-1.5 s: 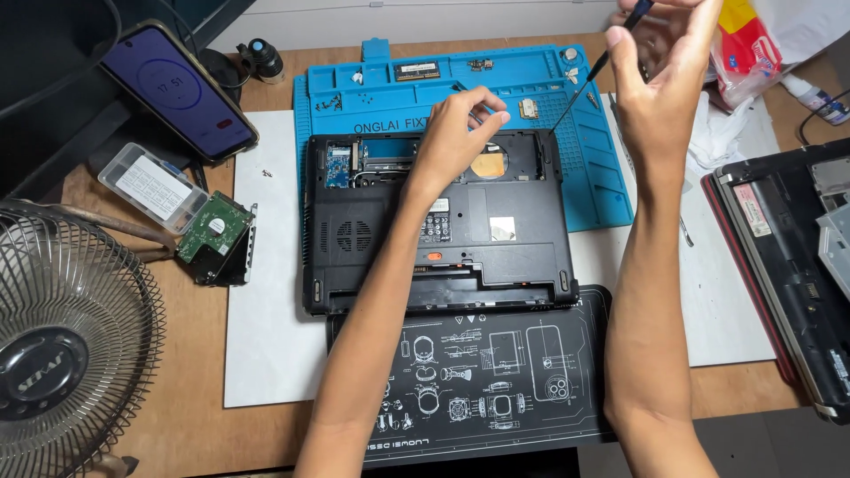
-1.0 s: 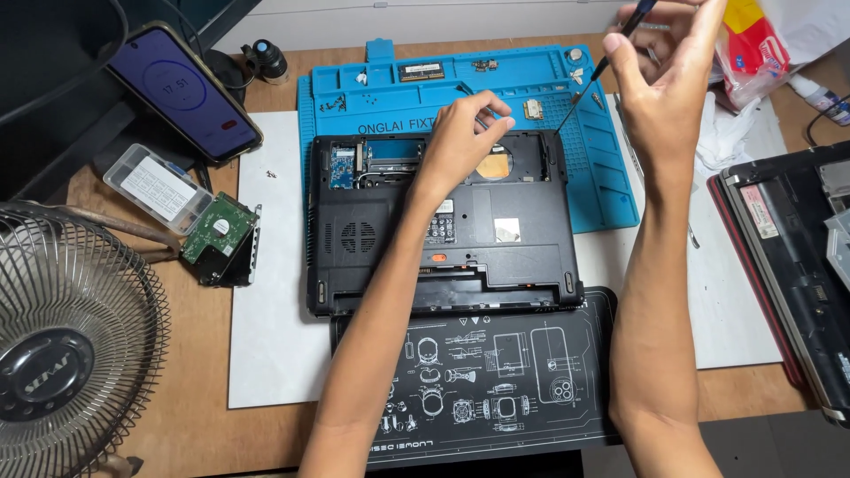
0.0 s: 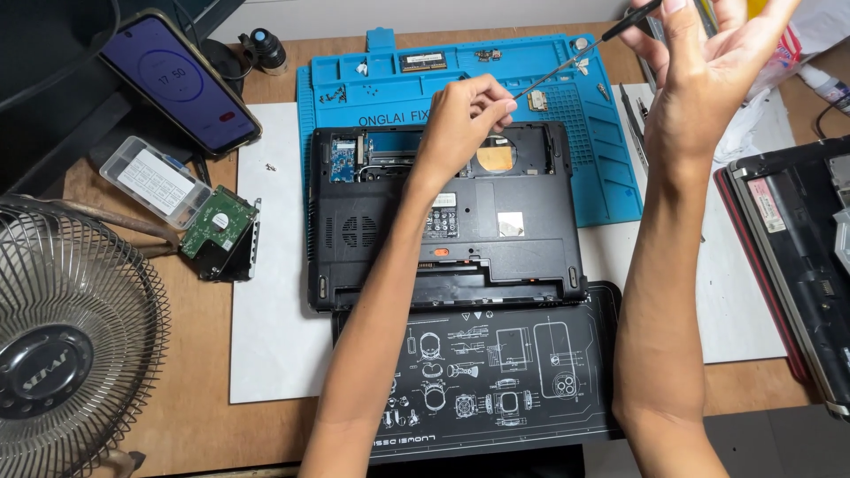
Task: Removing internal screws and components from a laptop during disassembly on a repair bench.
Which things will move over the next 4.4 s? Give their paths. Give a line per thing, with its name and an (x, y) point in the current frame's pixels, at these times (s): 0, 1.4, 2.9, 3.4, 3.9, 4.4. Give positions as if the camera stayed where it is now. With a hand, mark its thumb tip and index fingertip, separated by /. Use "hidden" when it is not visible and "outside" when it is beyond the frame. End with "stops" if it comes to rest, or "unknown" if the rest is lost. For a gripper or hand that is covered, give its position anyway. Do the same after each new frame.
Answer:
black laptop with open underside: (446, 215) (440, 214) (437, 128) (427, 122) stops
long black-handled screwdriver: (594, 45) (590, 165) (594, 192) stops
left hand: (516, 104)/(514, 112) (333, 154)/(303, 149) (287, 91)/(269, 67) (217, 60)/(262, 65) (246, 67)/(274, 55) (258, 71)/(278, 58)
right hand: outside (563, 105)/(575, 117) (605, 58)/(625, 48) (622, 48)/(607, 72) (603, 49)/(594, 47) (604, 50)/(588, 55)

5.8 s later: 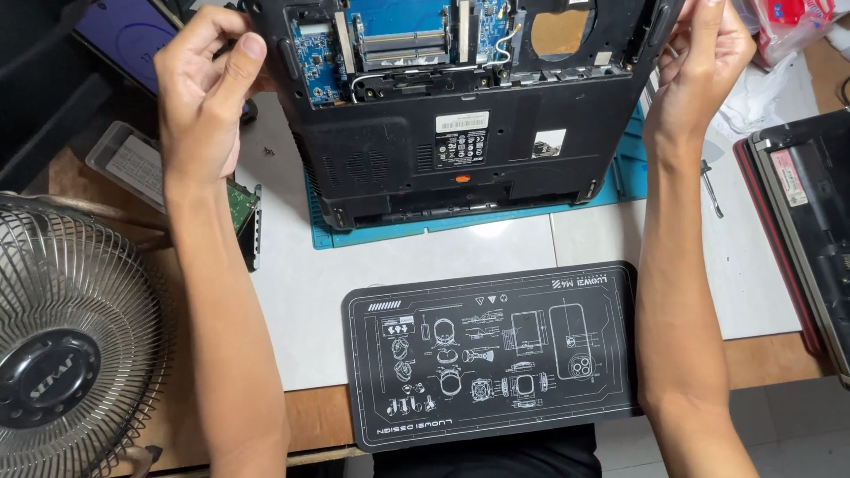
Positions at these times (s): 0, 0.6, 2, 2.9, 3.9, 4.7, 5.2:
black laptop with open underside: (458, 109) (460, 106) (461, 109) (460, 114) (461, 109) (456, 118) (457, 129)
left hand: (257, 35)/(260, 48) (265, 42)/(260, 51) (263, 42)/(253, 37) (246, 46)/(241, 34) (255, 63)/(251, 31) (249, 64)/(251, 54) (259, 80)/(240, 6)
right hand: outside/(678, 39) outside/(698, 45) (675, 14)/(688, 2) (684, 16)/(703, 15) (654, 15)/outside unknown

